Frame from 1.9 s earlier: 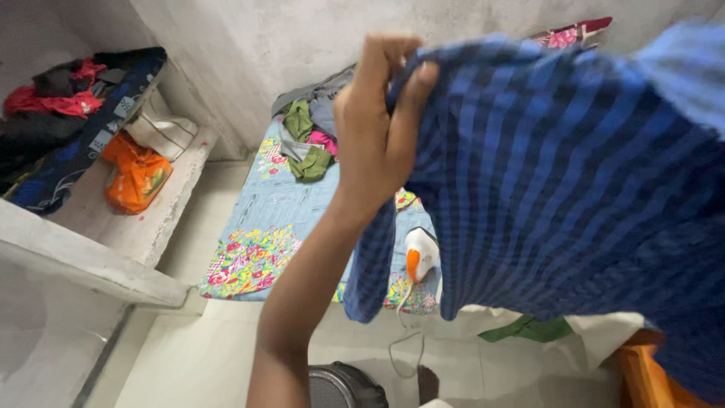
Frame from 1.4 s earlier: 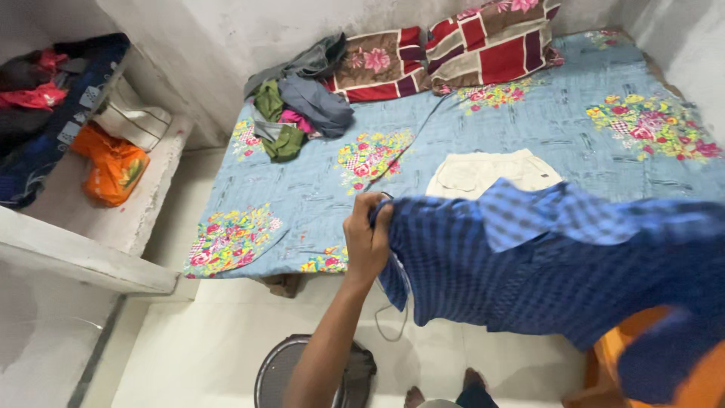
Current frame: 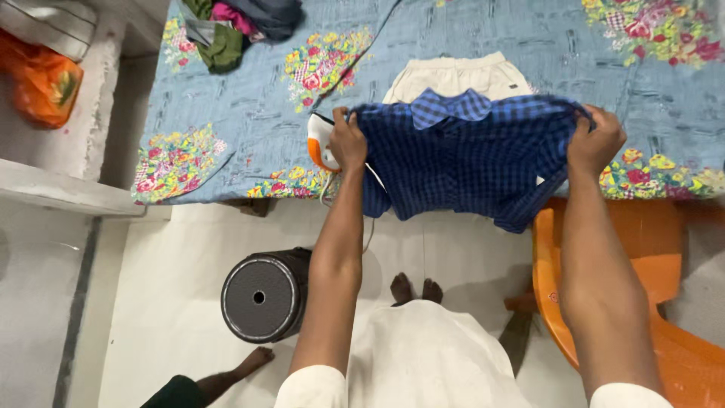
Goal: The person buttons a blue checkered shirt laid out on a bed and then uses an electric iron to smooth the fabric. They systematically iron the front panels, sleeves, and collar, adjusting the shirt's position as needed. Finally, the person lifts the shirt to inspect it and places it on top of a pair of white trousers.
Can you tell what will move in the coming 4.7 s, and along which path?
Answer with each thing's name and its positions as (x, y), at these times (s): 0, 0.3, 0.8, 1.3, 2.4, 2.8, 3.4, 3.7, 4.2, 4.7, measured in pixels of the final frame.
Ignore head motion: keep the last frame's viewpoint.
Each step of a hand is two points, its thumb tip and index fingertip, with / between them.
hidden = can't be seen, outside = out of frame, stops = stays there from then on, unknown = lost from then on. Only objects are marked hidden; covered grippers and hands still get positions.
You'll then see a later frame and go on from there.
blue checkered shirt: (455, 161) (459, 159) (458, 159) (456, 156) (432, 145) (423, 131) (422, 128) (425, 135) (428, 140) (428, 143)
left hand: (353, 114)/(345, 111) (354, 110)/(347, 106) (356, 100)/(350, 96) (360, 86)/(353, 82) (368, 94)/(362, 93) (401, 83)/(392, 82) (411, 80)/(399, 69) (369, 105)/(356, 105) (367, 114)/(359, 117) (378, 116)/(373, 120)
right hand: (585, 116)/(585, 107) (584, 123)/(586, 113) (580, 105)/(583, 99) (576, 87)/(577, 80) (500, 111)/(504, 112) (479, 106)/(487, 99) (481, 108)/(491, 101) (498, 147)/(513, 146) (526, 137)/(529, 131) (463, 108)/(471, 92)

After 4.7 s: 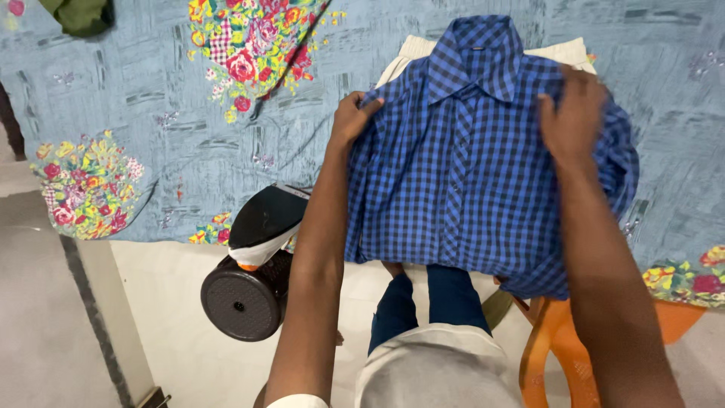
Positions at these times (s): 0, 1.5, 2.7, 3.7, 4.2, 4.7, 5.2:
blue checkered shirt: (470, 170) (478, 154) (474, 167) (491, 159) (500, 130) (497, 134) (483, 135)
left hand: (380, 103)/(372, 104) (336, 238)/(337, 236) (328, 255)/(337, 239) (369, 281)/(376, 272) (375, 252)/(369, 252) (569, 183)/(564, 174) (585, 134)/(594, 116)
right hand: (543, 100)/(567, 72) (385, 144)/(387, 135) (417, 152)/(405, 153) (396, 162)/(396, 129) (560, 214)/(579, 206) (605, 207)/(606, 214) (662, 221)/(658, 214)

